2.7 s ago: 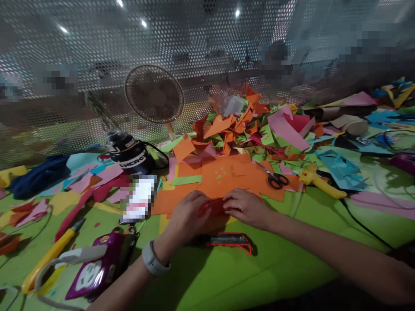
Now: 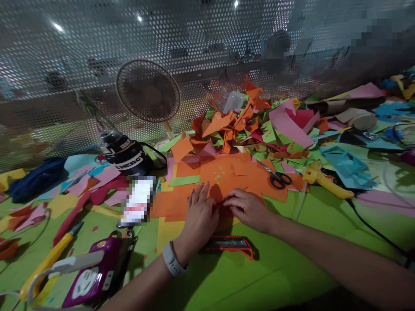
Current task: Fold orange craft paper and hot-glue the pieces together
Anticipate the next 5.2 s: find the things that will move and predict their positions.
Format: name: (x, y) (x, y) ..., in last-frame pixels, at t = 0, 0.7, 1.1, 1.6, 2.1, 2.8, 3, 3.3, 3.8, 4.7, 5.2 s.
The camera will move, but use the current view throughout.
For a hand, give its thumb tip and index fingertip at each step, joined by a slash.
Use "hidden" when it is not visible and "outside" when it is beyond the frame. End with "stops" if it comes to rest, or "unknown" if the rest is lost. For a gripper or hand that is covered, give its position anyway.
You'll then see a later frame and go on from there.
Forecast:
red and black utility knife: (223, 244) (223, 244) (223, 244) (223, 244) (223, 244) (223, 244) (223, 244) (223, 244) (223, 244) (218, 264) (255, 173)
left hand: (215, 205)/(215, 211) (230, 247)/(222, 218) (231, 253)/(220, 217) (235, 252)/(222, 220) (236, 252)/(221, 220) (240, 255)/(224, 224) (238, 257)/(222, 223) (228, 249)/(217, 227) (222, 217)/(217, 228) (210, 198)/(202, 212) (207, 209)/(208, 208)
right hand: (232, 206)/(220, 208) (233, 214)/(222, 213) (235, 206)/(225, 209) (236, 204)/(225, 205) (229, 207)/(231, 207) (226, 214)/(235, 211) (227, 213)/(236, 212) (229, 213)/(237, 211) (230, 213)/(236, 210) (231, 269)/(222, 253) (258, 181)/(256, 176)

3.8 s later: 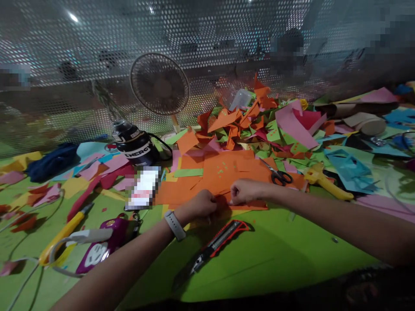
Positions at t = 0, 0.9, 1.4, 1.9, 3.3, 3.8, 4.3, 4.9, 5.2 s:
folded orange paper piece: (222, 201) (216, 200) (219, 197) (219, 202) (231, 204) stops
red and black utility knife: (219, 242) (216, 249) (256, 170) stops
left hand: (222, 209)/(217, 218) (212, 190)/(203, 202) (209, 200)/(209, 199) (203, 204)/(211, 203) (230, 218)/(230, 208) (235, 219)/(233, 201) (235, 219)/(231, 205) (234, 217)/(234, 200) (234, 218)/(234, 201)
right hand: (230, 206)/(236, 204) (228, 255)/(220, 240) (260, 177)/(258, 173) (237, 197)/(228, 192) (236, 192)/(236, 193) (237, 192)/(239, 194) (242, 191)/(237, 188) (239, 190)/(237, 187) (241, 192)/(233, 185)

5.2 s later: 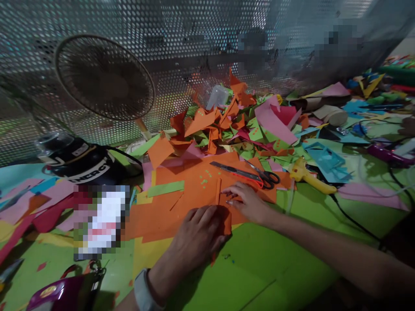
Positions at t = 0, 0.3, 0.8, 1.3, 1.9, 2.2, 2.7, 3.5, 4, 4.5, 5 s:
left hand: (227, 235)/(224, 214) (226, 235)/(224, 212) (226, 235)/(226, 215) (218, 216)/(218, 211) (216, 213)/(213, 209) (216, 214)/(216, 212) (208, 228)/(210, 214) (217, 231)/(218, 228) (230, 238)/(221, 230) (230, 239)/(226, 227) (228, 235)/(226, 221)
right hand: (229, 201)/(221, 195) (227, 205)/(223, 196) (230, 206)/(222, 196) (229, 207)/(222, 196) (229, 207)/(221, 195) (230, 208)/(222, 196) (227, 207)/(229, 204) (234, 214)/(234, 215) (234, 215)/(233, 215) (238, 218)/(234, 221) (238, 218)/(232, 218)

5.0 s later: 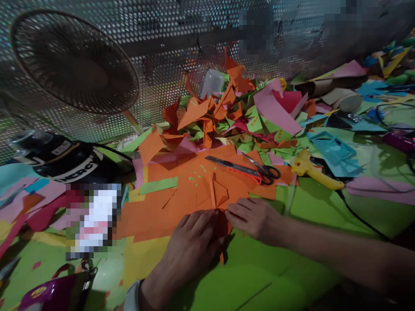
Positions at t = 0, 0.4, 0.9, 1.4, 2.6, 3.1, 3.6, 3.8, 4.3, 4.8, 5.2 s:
left hand: (222, 235)/(220, 220) (223, 233)/(219, 224) (223, 233)/(222, 222) (223, 232)/(221, 225) (209, 234)/(218, 224) (226, 232)/(220, 216) (232, 236)/(219, 217) (234, 238)/(220, 216) (233, 237)/(224, 208) (231, 237)/(222, 214) (231, 238)/(221, 221)
right hand: (233, 217)/(227, 216) (228, 214)/(222, 213) (230, 215)/(224, 216) (231, 219)/(227, 219) (232, 216)/(227, 218) (230, 218)/(231, 220) (234, 215)/(223, 208) (233, 221)/(225, 207) (228, 230)/(231, 217) (233, 227)/(231, 216) (229, 211)/(239, 222)

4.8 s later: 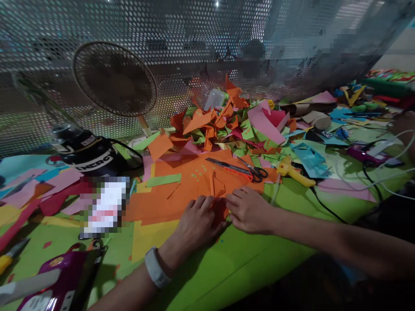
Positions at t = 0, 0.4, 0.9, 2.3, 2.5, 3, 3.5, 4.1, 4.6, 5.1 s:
folded orange paper piece: (220, 208) (220, 207) (219, 204) (221, 199) (218, 203) (217, 201) (207, 211) (206, 214) (189, 200) (174, 196)
left hand: (226, 222)/(218, 205) (226, 223)/(217, 210) (213, 199)/(211, 200) (214, 192)/(210, 189) (207, 204)/(203, 205) (207, 220)/(205, 223) (202, 194)/(202, 199) (203, 215)/(208, 211) (179, 185)/(188, 190) (174, 185)/(181, 184)
right hand: (228, 213)/(226, 206) (224, 202)/(233, 211) (227, 204)/(231, 212) (226, 205)/(233, 211) (227, 204)/(233, 211) (225, 193)/(225, 191) (213, 196)/(219, 195) (213, 210)/(215, 214) (199, 208)/(199, 198) (202, 224)/(202, 222)

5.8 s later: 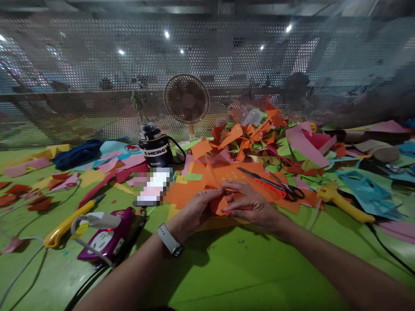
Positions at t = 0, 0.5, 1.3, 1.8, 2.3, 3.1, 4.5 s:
left hand: (226, 191)/(226, 198) (227, 191)/(228, 193) (231, 198)/(232, 195) (233, 197)/(231, 199) (233, 198)/(231, 198) (226, 191)/(226, 189) (227, 193)/(230, 192)
right hand: (230, 216)/(223, 211) (231, 194)/(230, 203) (233, 192)/(234, 200) (231, 198)/(236, 204) (231, 199)/(234, 205) (237, 188)/(238, 192) (221, 211)/(225, 215)

